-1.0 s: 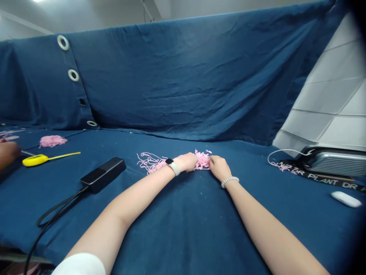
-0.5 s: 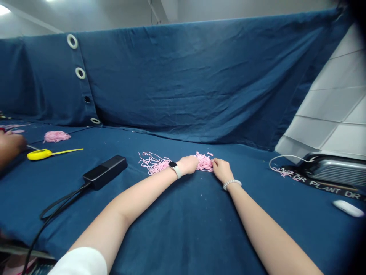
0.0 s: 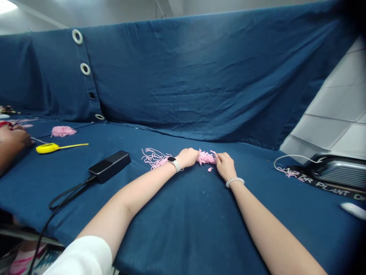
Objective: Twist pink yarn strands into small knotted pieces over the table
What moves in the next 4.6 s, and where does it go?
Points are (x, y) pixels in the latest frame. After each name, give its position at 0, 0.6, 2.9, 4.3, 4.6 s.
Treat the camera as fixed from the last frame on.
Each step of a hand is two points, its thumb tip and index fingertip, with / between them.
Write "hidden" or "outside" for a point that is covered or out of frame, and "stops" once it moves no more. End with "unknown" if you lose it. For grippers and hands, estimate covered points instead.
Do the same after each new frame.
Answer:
short pink yarn strand: (208, 155) (222, 149) hidden (262, 219) (249, 205)
left hand: (198, 162)/(197, 158) (200, 151)/(198, 150) unknown
right hand: (217, 158)/(212, 158) (224, 149)/(222, 151) unknown

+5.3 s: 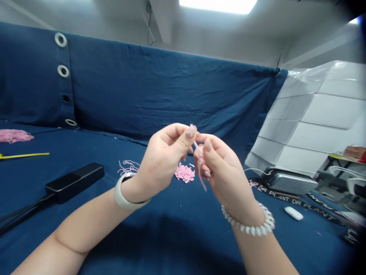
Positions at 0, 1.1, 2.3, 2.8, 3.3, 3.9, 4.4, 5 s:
short pink yarn strand: (200, 162) (208, 179) hidden (189, 159) (182, 163) (206, 171) (212, 173) (216, 180)
left hand: (200, 129)/(200, 141) (194, 118)/(193, 139) (197, 127)/(196, 135) (190, 115)/(189, 129) (186, 111)/(188, 125) (202, 128)/(201, 141) (220, 150)/(215, 162) (225, 162)/(223, 168)
right hand: (203, 140)/(193, 141) (232, 181)/(236, 208) (179, 148)/(174, 153) (233, 148)/(214, 156) unknown

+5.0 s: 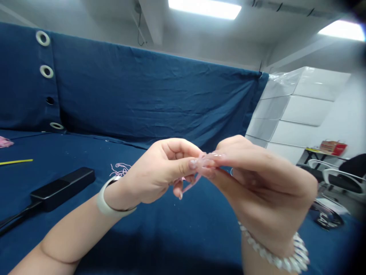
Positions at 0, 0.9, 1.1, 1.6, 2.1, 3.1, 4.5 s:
short pink yarn strand: (197, 174) (196, 172) (202, 162) (209, 163) (215, 165) (189, 135) (200, 161)
left hand: (206, 159)/(204, 164) (203, 165)/(190, 142) (206, 153)/(199, 148) (218, 169)/(208, 177) (220, 183)/(215, 195) (191, 150)/(199, 145) (201, 171)/(200, 173)
right hand: (209, 170)/(214, 161) (196, 172)/(192, 169) (208, 152)/(203, 159) (214, 143)/(210, 164) (221, 143)/(215, 159) (200, 137)/(198, 150) (203, 145)/(198, 142)

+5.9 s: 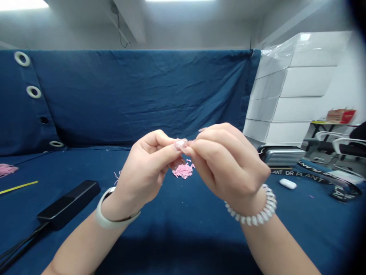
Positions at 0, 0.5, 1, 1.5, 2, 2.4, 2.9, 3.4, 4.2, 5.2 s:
short pink yarn strand: (186, 143) (185, 149) (188, 149) (191, 154) (191, 154) (188, 156) hidden hidden (190, 145) (195, 160)
left hand: (188, 145)/(176, 153) (186, 145)/(173, 152) (192, 155)/(185, 161) (192, 161)/(188, 165) (192, 163)/(188, 163) (190, 158)/(189, 161) (173, 139)/(170, 133) (171, 133)/(169, 129) (186, 144)/(183, 137) (182, 162)/(187, 159)
right hand: (189, 151)/(189, 163) (200, 147)/(189, 148) (199, 157)/(186, 163) (201, 160)/(192, 169) (200, 161)/(192, 170) (194, 158)/(191, 168) (189, 152)/(181, 156) (187, 148)/(183, 155) (193, 144)/(193, 147) (188, 157)/(193, 162)

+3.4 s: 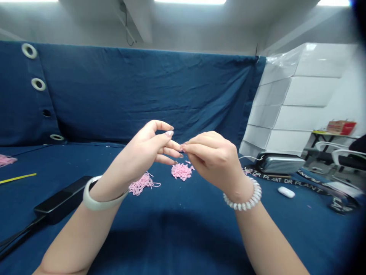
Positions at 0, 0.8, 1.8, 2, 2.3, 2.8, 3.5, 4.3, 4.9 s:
short pink yarn strand: hidden (195, 147) (200, 162) (205, 161) (204, 157) (202, 162) (194, 149) (198, 150) (191, 153)
left hand: (175, 134)/(173, 129) (191, 146)/(188, 139) (186, 164)/(192, 161) (195, 168)/(201, 166) (196, 164)/(198, 159) (197, 166)/(206, 160) (189, 154)/(191, 157) (186, 149)/(190, 152) (188, 158)/(194, 161)
right hand: (190, 149)/(185, 156) (197, 146)/(197, 149) (193, 159)/(197, 165) (198, 159)/(202, 160) (197, 155)/(202, 154) (197, 157)/(194, 154) (208, 152)/(189, 137) (209, 140)/(201, 152) (199, 144)/(194, 155)

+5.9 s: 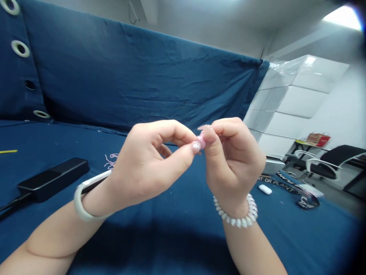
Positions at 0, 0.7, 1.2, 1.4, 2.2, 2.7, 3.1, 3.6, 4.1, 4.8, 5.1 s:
short pink yarn strand: (201, 142) (194, 129) (193, 131) (190, 132) (188, 130) (191, 129) (190, 133) (187, 135) (192, 133) (196, 136) (191, 134)
left hand: (198, 148)/(200, 149) (191, 141)/(199, 141) (191, 140)/(196, 140) (189, 140)/(192, 142) (186, 140)/(190, 141) (189, 139)/(194, 140) (185, 142)/(191, 146) (181, 142)/(188, 147) (188, 141)/(195, 143) (187, 141)/(197, 141) (189, 138)/(190, 136)
right hand: (209, 132)/(206, 137) (200, 140)/(193, 141) (198, 142)/(192, 143) (195, 141)/(187, 143) (190, 140)/(186, 142) (194, 138)/(189, 141) (194, 144)/(185, 149) (190, 146)/(185, 149) (195, 144)/(194, 140) (204, 133)/(199, 138) (198, 128)/(194, 135)

